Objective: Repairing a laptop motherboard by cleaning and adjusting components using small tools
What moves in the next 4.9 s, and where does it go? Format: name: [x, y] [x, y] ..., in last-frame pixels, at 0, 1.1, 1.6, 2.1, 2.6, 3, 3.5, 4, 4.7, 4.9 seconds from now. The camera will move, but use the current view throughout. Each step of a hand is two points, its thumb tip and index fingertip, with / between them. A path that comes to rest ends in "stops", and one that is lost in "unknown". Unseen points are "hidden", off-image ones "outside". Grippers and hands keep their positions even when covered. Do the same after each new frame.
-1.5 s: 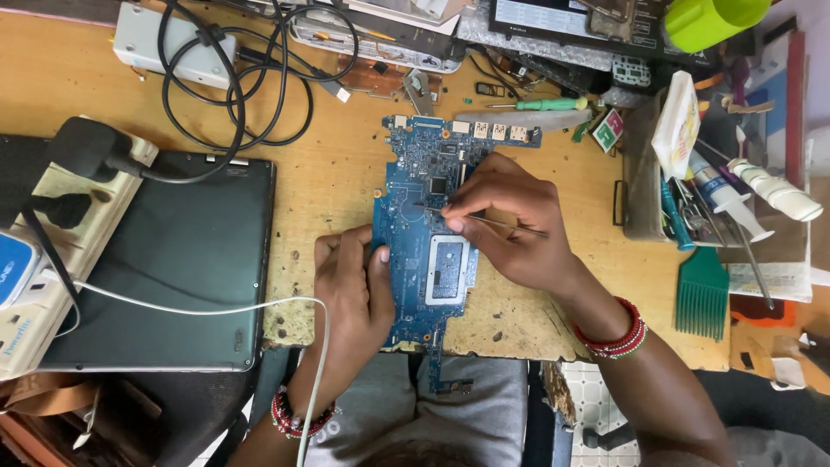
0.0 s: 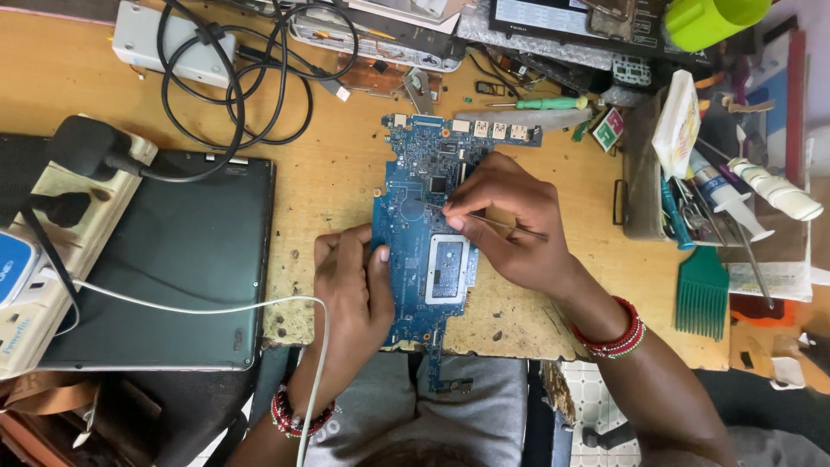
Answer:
blue laptop motherboard: [424, 226] [423, 226] [423, 226] [424, 226] [424, 226] [430, 226] [426, 225] [432, 238] [712, 189] [701, 197]
metal tweezers: [492, 222] [492, 223] [491, 222] [492, 221] [493, 220] [578, 219] [597, 169] [522, 191] [537, 201] [517, 213]
left hand: [380, 248]/[388, 237] [379, 248]/[386, 238] [379, 249]/[386, 236] [377, 250]/[383, 238] [378, 249]/[384, 237] [377, 249]/[386, 238] [371, 250]/[381, 238] [378, 255]/[392, 248] [401, 270]/[405, 240] [413, 279]/[397, 219]
right hand: [448, 213]/[441, 217] [446, 219]/[442, 221] [445, 213]/[443, 212] [445, 216]/[444, 214] [447, 214]/[445, 212] [546, 172]/[530, 158] [559, 111]/[563, 116] [495, 151]/[466, 128] [617, 163]/[547, 136] [537, 144]/[511, 163]

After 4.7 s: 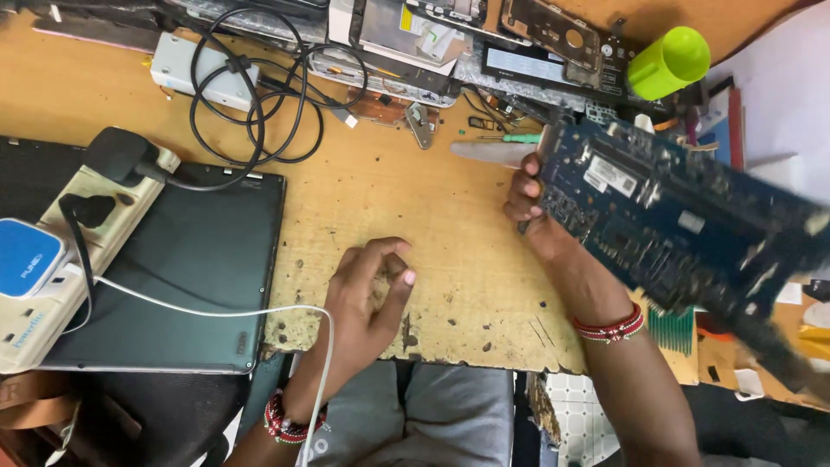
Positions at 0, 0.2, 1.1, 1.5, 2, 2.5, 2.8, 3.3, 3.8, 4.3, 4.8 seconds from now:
blue laptop motherboard: [674, 214] [664, 218] [479, 232] [475, 221] [450, 186] [415, 164] [414, 162] [414, 163] [398, 154] [404, 177] [378, 178]
metal tweezers: [525, 223] [509, 231] [588, 173] [578, 180] [627, 200] [597, 193] [558, 190] [555, 193] [520, 197] [515, 200] [503, 200]
left hand: [406, 276]/[411, 249] [418, 284]/[406, 228] [356, 284]/[434, 231] [383, 267]/[454, 284] [342, 258]/[427, 246] [326, 250]/[414, 244] [327, 251]/[413, 241] [325, 253]/[408, 236] [344, 254]/[389, 215] [395, 278]/[363, 218] [366, 255]/[339, 225]
right hand: [594, 190]/[533, 166] [526, 171]/[504, 186] [579, 129]/[565, 171] [570, 128]/[553, 167] [640, 150]/[610, 133] [574, 163]/[566, 114] [528, 167]/[496, 144] [527, 178]/[500, 148] [480, 199]/[487, 194] [469, 208]/[478, 202] [466, 203]/[473, 201]

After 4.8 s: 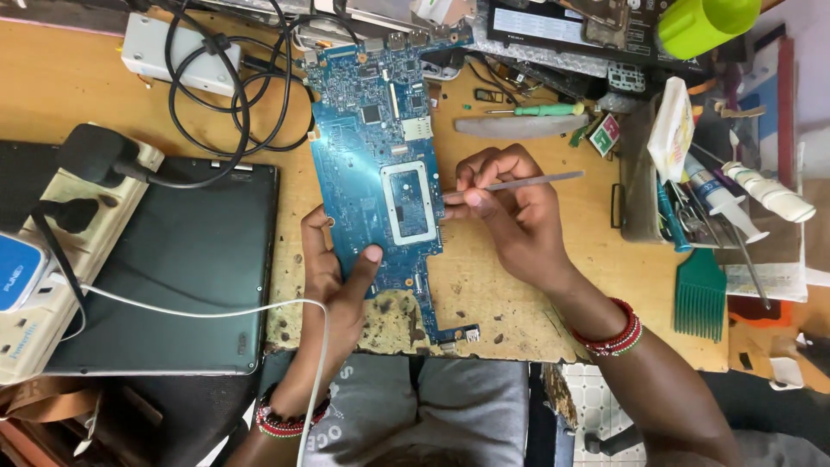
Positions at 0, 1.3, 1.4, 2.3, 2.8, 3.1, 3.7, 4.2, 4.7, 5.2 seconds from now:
left hand: [367, 248]/[336, 216] [378, 244]/[350, 201] stops

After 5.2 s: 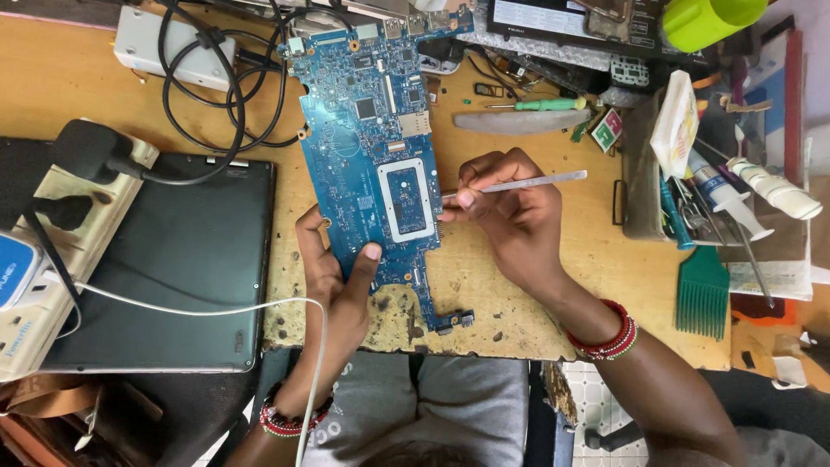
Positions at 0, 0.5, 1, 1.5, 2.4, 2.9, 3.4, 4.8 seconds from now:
metal tweezers: [516, 184] [510, 190] [510, 189] [508, 189] [503, 181] [498, 180] [500, 180] [510, 191]

